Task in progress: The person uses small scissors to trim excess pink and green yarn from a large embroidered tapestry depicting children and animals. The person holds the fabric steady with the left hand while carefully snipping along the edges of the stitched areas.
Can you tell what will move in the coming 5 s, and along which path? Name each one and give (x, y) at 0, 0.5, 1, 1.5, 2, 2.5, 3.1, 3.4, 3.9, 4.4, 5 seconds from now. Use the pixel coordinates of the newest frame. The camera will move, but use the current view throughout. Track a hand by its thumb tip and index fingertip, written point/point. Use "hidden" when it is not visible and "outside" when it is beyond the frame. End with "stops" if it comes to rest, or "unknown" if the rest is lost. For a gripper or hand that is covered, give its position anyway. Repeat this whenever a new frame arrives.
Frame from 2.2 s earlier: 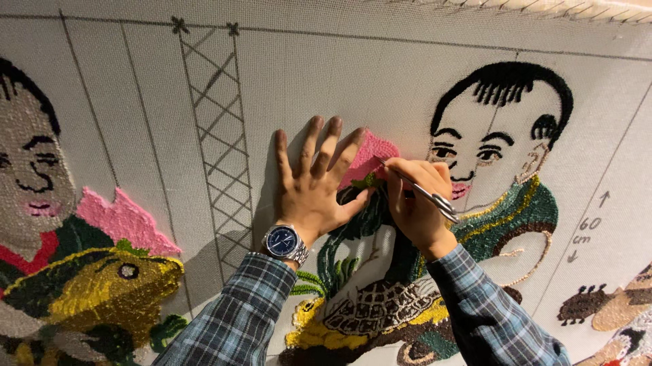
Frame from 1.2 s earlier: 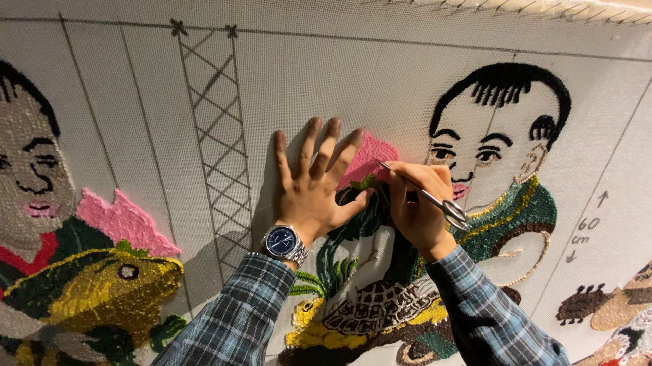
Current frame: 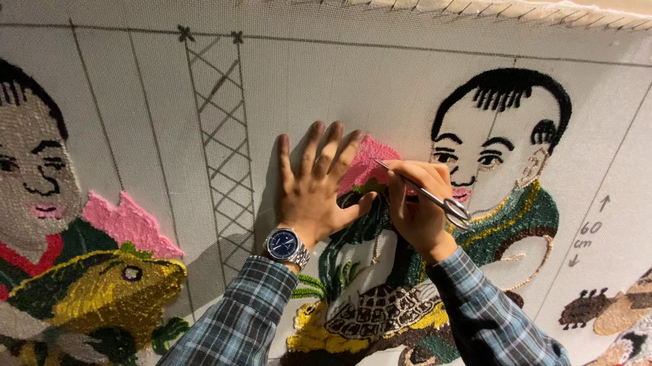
small silver scissors: (424, 192) (421, 186) (420, 190) (418, 183) (412, 178) (409, 179) (414, 182) (410, 181) stops
right hand: (394, 174)/(393, 168) (390, 169)/(389, 162) (387, 170)/(389, 165) (387, 166)/(387, 159) (378, 158)/(379, 151) (377, 161)/(377, 153) (380, 162)/(383, 155) (377, 160)/(379, 152) (381, 162)/(383, 153) (377, 165)/(378, 158) (375, 161)/(377, 155)

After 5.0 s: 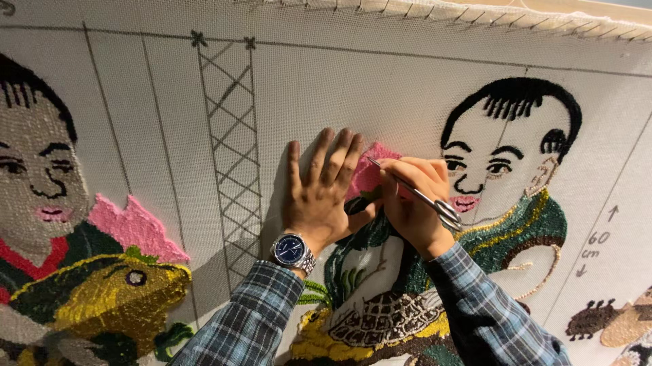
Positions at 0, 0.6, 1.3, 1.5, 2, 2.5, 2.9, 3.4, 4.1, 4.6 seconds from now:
small silver scissors: (416, 192) (413, 190) (424, 180) (423, 179) (422, 179) (429, 185) (422, 178) (419, 178) (423, 179) (427, 183)
left hand: (380, 202)/(356, 139) (380, 201)/(357, 138) (381, 201)/(368, 142) (380, 199)/(368, 143) (380, 200)/(363, 141) (381, 203)/(372, 146) (381, 201)/(368, 144) (381, 200)/(368, 143) (380, 199)/(369, 144) (380, 200)/(363, 141)
right hand: (383, 171)/(385, 165) (381, 167)/(381, 160) (396, 162)/(395, 153) (392, 161)/(393, 151) (392, 161)/(394, 151) (396, 162)/(398, 158) (390, 163)/(391, 154) (390, 161)/(390, 151) (391, 161)/(391, 154) (396, 165)/(394, 155)

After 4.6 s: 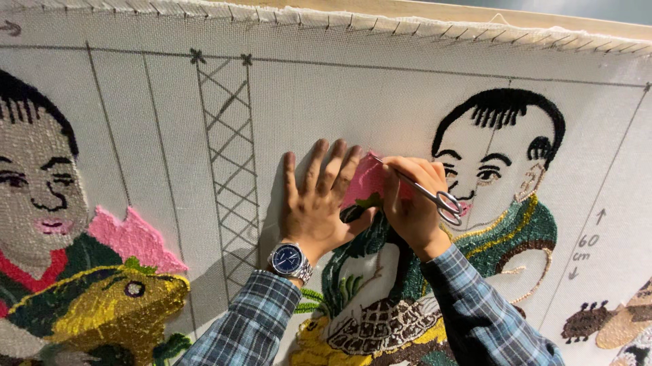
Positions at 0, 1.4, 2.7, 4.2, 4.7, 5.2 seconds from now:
small silver scissors: (419, 188) (484, 206) (471, 304) (424, 209) (428, 213) (433, 216)
left hand: (375, 207)/(357, 150) (385, 224)/(367, 155) (379, 218)/(375, 158) stops
right hand: (389, 172)/(387, 162) (458, 198)/(450, 194) (454, 316)/(445, 308) (398, 203)/(393, 189) (402, 205)/(396, 194) (401, 205)/(398, 192)

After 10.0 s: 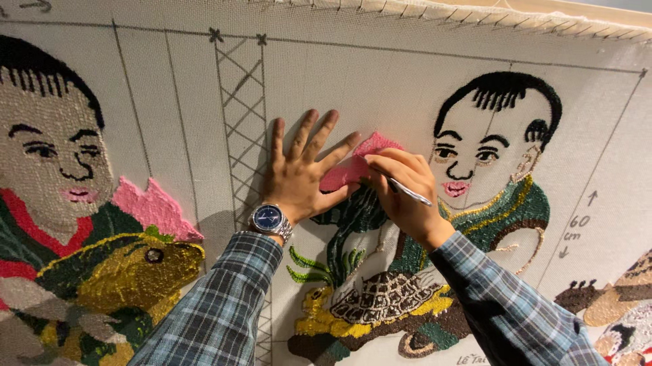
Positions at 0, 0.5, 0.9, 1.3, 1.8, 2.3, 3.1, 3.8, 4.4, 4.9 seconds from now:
small silver scissors: (396, 184) (404, 186) (425, 198) (470, 196) (464, 198) (425, 186) (417, 174) (415, 172) (412, 173) (407, 174)
left hand: (355, 188)/(359, 136) (355, 189)/(358, 136) (361, 195)/(359, 137) (378, 191)/(360, 134) (387, 193)/(374, 123) (384, 190)/(374, 122) (381, 191)/(370, 123) (380, 188)/(369, 123) stops
right hand: (375, 173)/(371, 157) (376, 173)/(374, 159) (398, 182)/(396, 168) (443, 184)/(443, 172) (435, 186)/(436, 174) (396, 174)/(394, 158) (388, 169)/(386, 154) (388, 166)/(386, 151) (385, 166)/(384, 153) (384, 169)/(381, 155)

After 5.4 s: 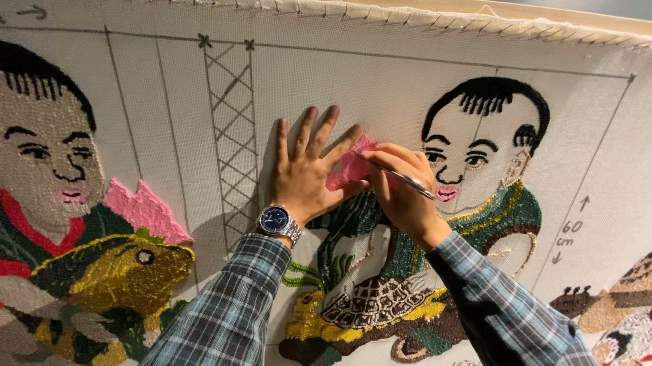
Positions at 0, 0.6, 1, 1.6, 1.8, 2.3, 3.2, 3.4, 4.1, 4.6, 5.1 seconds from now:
small silver scissors: (393, 174) (440, 203) (425, 198) (414, 195) (416, 194) (426, 206) (402, 209) (411, 208) stops
left hand: (368, 187)/(358, 128) (382, 191)/(355, 127) (378, 194)/(357, 126) (378, 192)/(357, 126) (377, 192)/(355, 126) (382, 206)/(355, 125) (379, 202)/(355, 126) (377, 209)/(354, 128) stops
right hand: (372, 167)/(370, 153) (413, 189)/(412, 177) (399, 187)/(397, 173) (392, 182)/(390, 171) (393, 183)/(390, 171) (397, 190)/(397, 177) (379, 193)/(379, 183) (388, 195)/(386, 184) (385, 198)/(386, 187) (386, 195)/(383, 186) (381, 195)/(381, 185)

